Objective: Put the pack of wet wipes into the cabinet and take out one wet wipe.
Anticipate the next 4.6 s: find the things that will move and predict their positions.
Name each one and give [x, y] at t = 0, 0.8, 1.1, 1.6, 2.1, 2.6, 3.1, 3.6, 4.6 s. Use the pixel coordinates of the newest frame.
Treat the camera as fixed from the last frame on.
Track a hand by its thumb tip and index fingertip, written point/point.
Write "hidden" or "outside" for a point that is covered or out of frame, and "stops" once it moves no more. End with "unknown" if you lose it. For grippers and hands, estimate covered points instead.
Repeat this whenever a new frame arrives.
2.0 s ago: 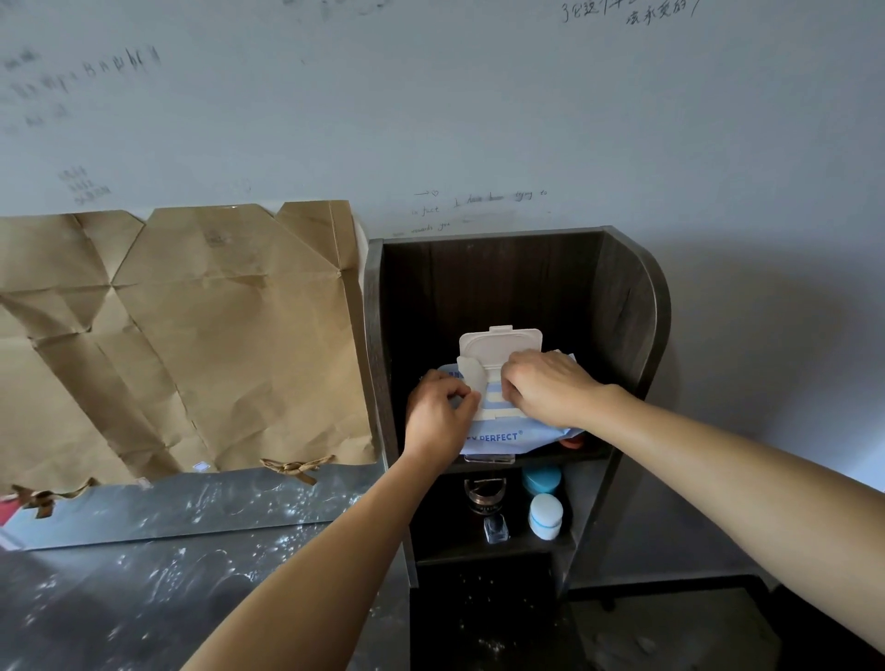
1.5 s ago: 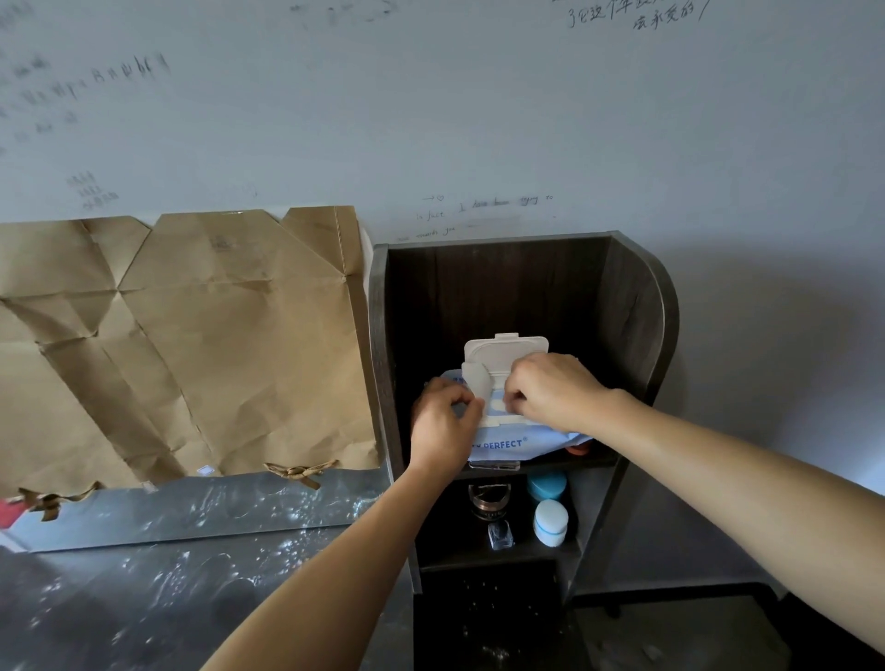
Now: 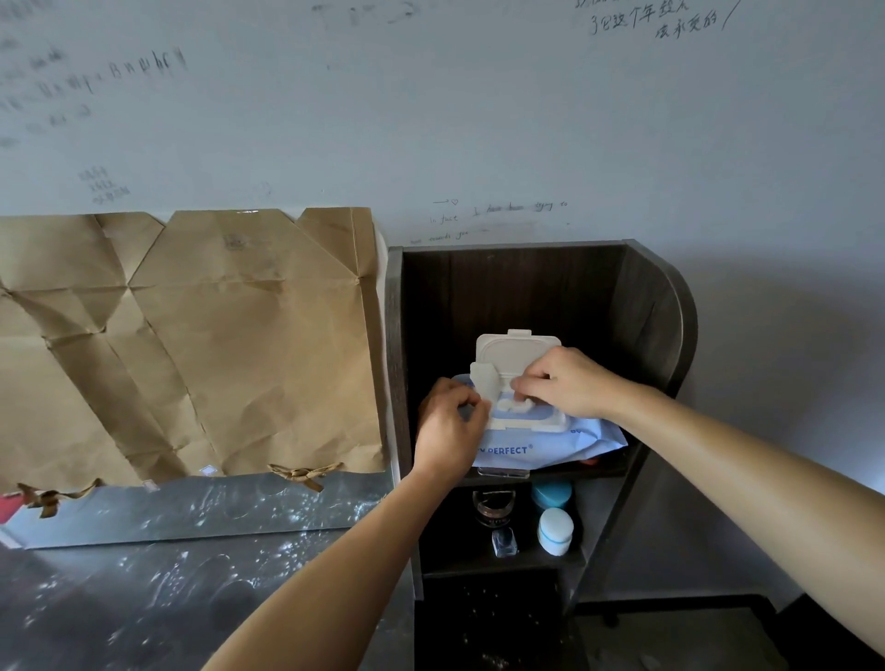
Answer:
white wet wipe: hidden [517, 392] [519, 384] [513, 388] [512, 360] [549, 373] [546, 424] hidden hidden
left hand: [483, 400]/[480, 413] [482, 401]/[480, 415] [479, 397]/[478, 412] [480, 399]/[479, 411] [472, 393]/[471, 406] [474, 396]/[472, 407] [473, 384]/[475, 398] [478, 381]/[486, 374] [483, 437]/[493, 425]
right hand: [513, 391]/[525, 406] [526, 383]/[525, 392] [537, 365]/[529, 373] [515, 384]/[512, 379] [538, 329]/[526, 330] [540, 329]/[526, 339] [526, 393]/[497, 403] [547, 356]/[530, 366] [577, 400]/[541, 392]

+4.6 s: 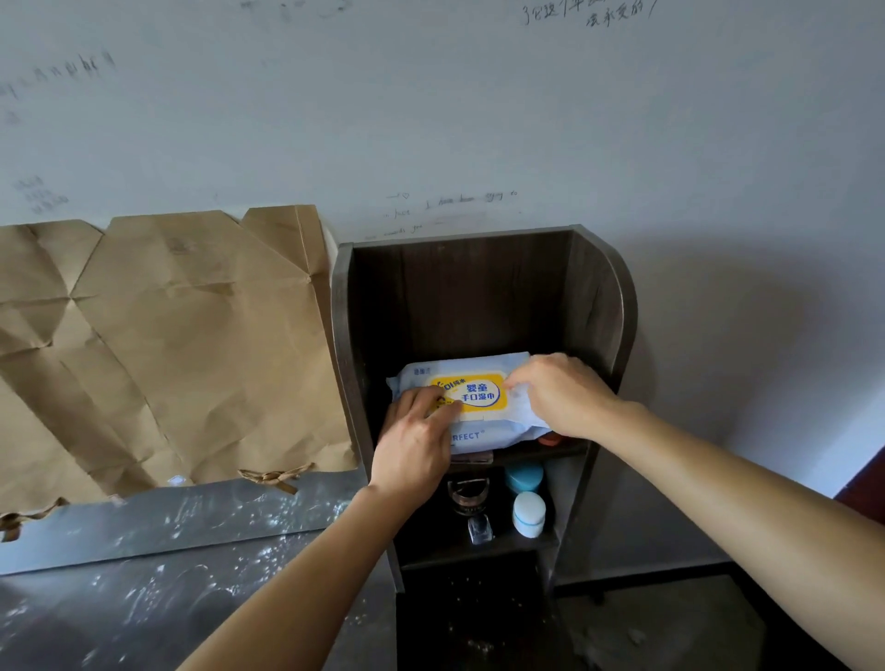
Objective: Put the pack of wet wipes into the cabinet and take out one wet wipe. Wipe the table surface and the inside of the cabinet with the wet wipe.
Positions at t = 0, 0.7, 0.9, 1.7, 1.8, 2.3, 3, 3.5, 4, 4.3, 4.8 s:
blue pack of wet wipes: [473, 401] [457, 417] [457, 417] hidden hidden hidden hidden hidden hidden hidden hidden
white wet wipe: hidden [260, 586] outside outside outside outside outside outside outside [29, 602] outside
left hand: [444, 426]/[455, 413] [208, 563]/[214, 586] outside outside outside outside outside outside outside outside outside
right hand: [534, 384]/[500, 379] [258, 555]/[278, 480] outside/[75, 670] outside outside outside outside outside outside [19, 636]/[35, 589] outside

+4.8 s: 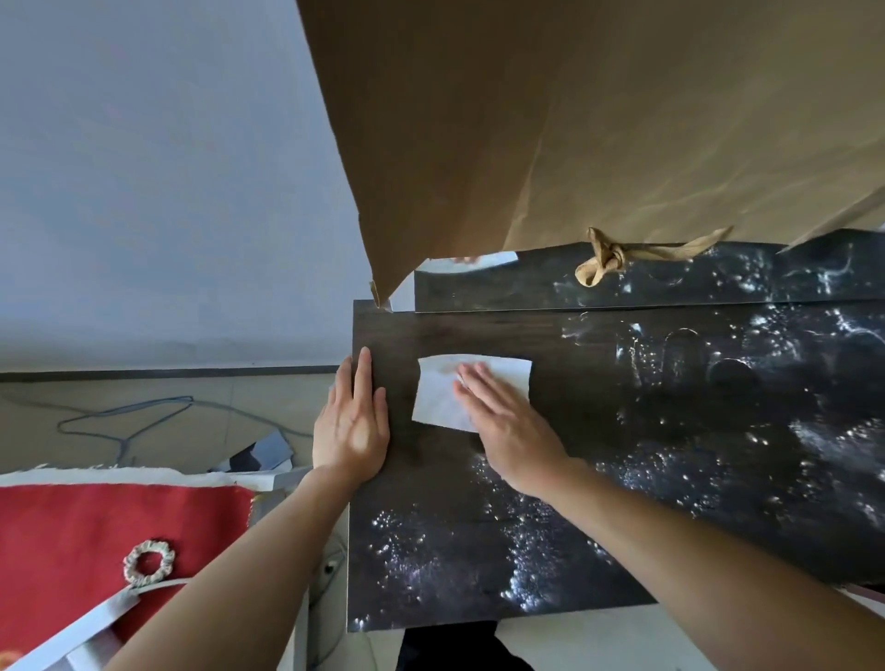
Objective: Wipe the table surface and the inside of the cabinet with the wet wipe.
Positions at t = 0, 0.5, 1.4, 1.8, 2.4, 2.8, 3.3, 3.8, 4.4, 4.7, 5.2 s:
white wet wipe: [466, 392] [619, 336] [502, 380] [466, 463] [402, 509] [388, 546] [392, 504] [385, 483] [444, 628] [431, 635] [579, 408]
left hand: [380, 387]/[364, 348] [380, 389]/[361, 351] [374, 389]/[358, 351] [383, 381]/[368, 341] [405, 374]/[405, 329] [406, 374]/[405, 329] [398, 371]/[406, 330] [394, 365]/[410, 329] [406, 396]/[413, 357] [413, 417]/[420, 379] [414, 416]/[418, 381]
right hand: [496, 417]/[458, 380] [612, 358]/[625, 308] [529, 394]/[513, 379] [460, 471]/[467, 471] [382, 522]/[370, 523] [378, 552]/[370, 557] [383, 519]/[355, 498] [382, 493]/[374, 462] [450, 629]/[432, 605] [441, 626]/[433, 601] [562, 406]/[557, 400]

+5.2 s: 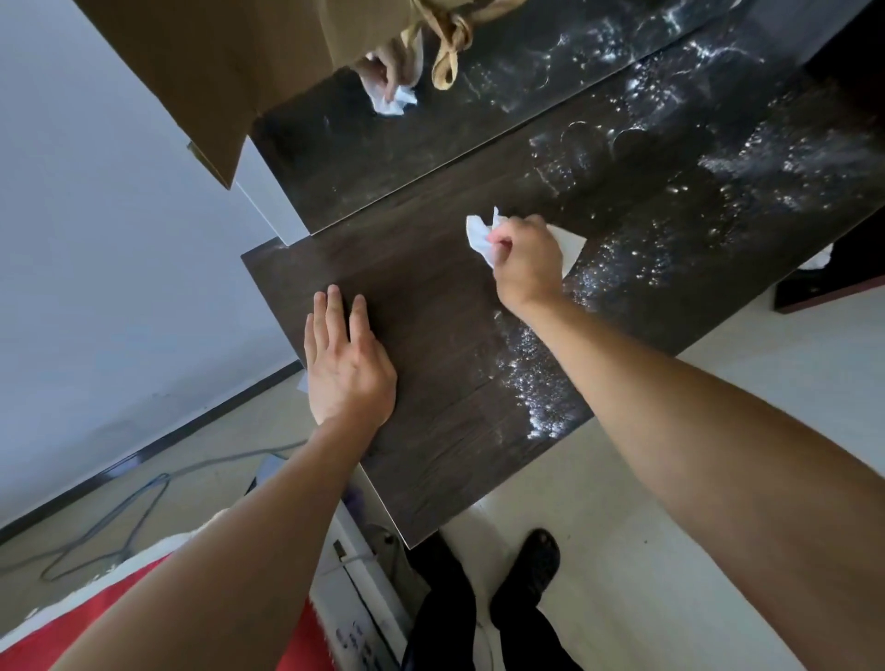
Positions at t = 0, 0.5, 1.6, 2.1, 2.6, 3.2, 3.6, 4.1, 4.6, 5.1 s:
white wet wipe: [514, 242] [472, 382] [576, 337] [512, 291] [514, 298] [527, 236] [519, 274] [631, 334] [674, 307] [637, 240]
left hand: [365, 331]/[351, 298] [365, 334]/[353, 301] [371, 342]/[354, 301] [368, 346]/[353, 303] [401, 325]/[359, 311] stops
right hand: [499, 248]/[492, 247] [465, 390]/[464, 398] [566, 336]/[559, 325] [497, 301]/[486, 282] [512, 311]/[488, 311] [536, 258]/[503, 248] [524, 298]/[498, 301] [626, 352]/[598, 350] [669, 331]/[643, 303] [613, 257]/[603, 217]

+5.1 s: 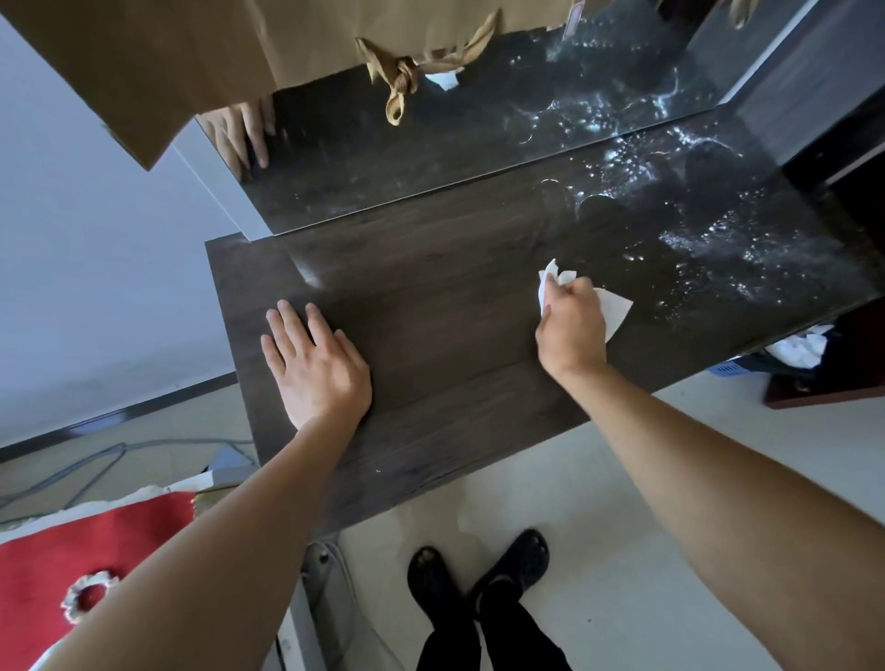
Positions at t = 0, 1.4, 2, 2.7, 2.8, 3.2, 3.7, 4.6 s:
white wet wipe: [581, 297] [607, 345] [610, 268] [544, 225] [575, 187] [527, 208] [606, 282] [668, 333]
left hand: [334, 336]/[306, 310] [475, 340]/[452, 310] [472, 333]/[445, 308] [468, 333]/[444, 306] [469, 332]/[445, 306] [470, 330]/[446, 304] [471, 330]/[445, 303] [505, 308]/[485, 275]
right hand: [556, 310]/[554, 270] [574, 363]/[568, 349] [606, 292]/[578, 270] [545, 256]/[513, 231] [563, 214]/[542, 193] [529, 230]/[507, 226] [584, 302]/[564, 278] [660, 366]/[643, 328]

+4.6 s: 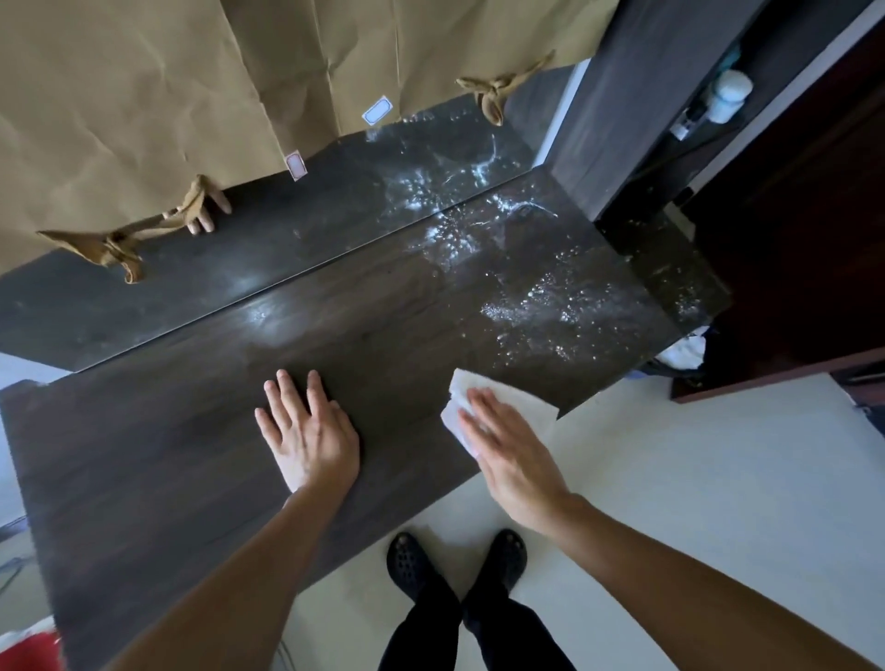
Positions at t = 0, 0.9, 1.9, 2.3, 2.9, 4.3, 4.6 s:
white wet wipe: [491, 408] [466, 364] [495, 223] [434, 242] [387, 328] [564, 373] [633, 295]
left hand: [330, 409]/[309, 377] [348, 391]/[315, 363] [344, 374]/[310, 359] [343, 373]/[310, 358] [340, 374]/[310, 357] [449, 377]/[429, 349] [456, 366]/[430, 343]
right hand: [487, 441]/[467, 407] [478, 395]/[442, 363] [487, 243]/[477, 201] [434, 261]/[406, 242] [404, 339]/[388, 344] [572, 388]/[553, 377] [650, 322]/[633, 305]

